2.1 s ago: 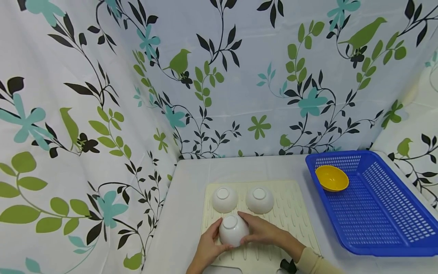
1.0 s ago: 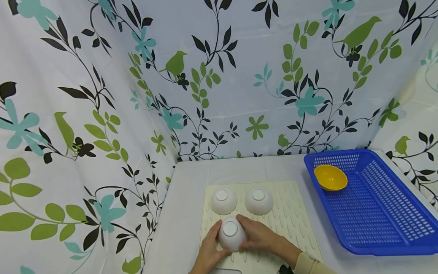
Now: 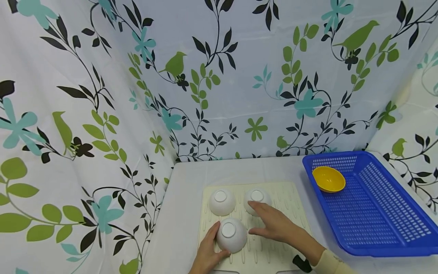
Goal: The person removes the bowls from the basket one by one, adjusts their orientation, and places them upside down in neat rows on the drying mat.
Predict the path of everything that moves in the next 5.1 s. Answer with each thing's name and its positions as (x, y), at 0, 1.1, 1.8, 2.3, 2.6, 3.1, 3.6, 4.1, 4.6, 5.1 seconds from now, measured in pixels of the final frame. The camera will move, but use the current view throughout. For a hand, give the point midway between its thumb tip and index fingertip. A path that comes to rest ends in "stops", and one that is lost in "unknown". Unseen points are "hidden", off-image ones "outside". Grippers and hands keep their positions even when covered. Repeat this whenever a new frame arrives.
yellow bowl: (328, 180) (328, 180) (326, 178) (324, 178) (324, 178) (324, 178) (330, 176) (328, 172) (320, 171) (306, 178)
right hand: (245, 216) (305, 174) (325, 177) (322, 179) (323, 179) (324, 178) (330, 175) (328, 171) (318, 169) (304, 177)

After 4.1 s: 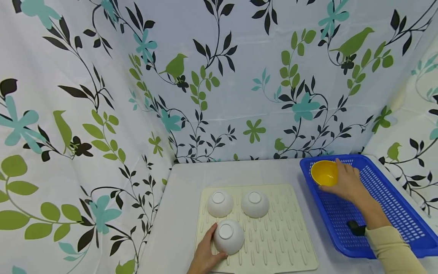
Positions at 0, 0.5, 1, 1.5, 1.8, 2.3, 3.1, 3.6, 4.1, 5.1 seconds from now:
yellow bowl: (325, 174) (317, 173) (303, 180) (283, 192) (272, 199) (264, 207) (264, 207) (269, 216) (269, 221) (271, 232)
left hand: (219, 237) (219, 238) (220, 238) (225, 217) (236, 210) (249, 208) (248, 207) (257, 222) (256, 223) (260, 231)
right hand: (324, 173) (315, 171) (301, 179) (280, 191) (269, 197) (261, 204) (263, 199) (266, 209) (267, 216) (269, 230)

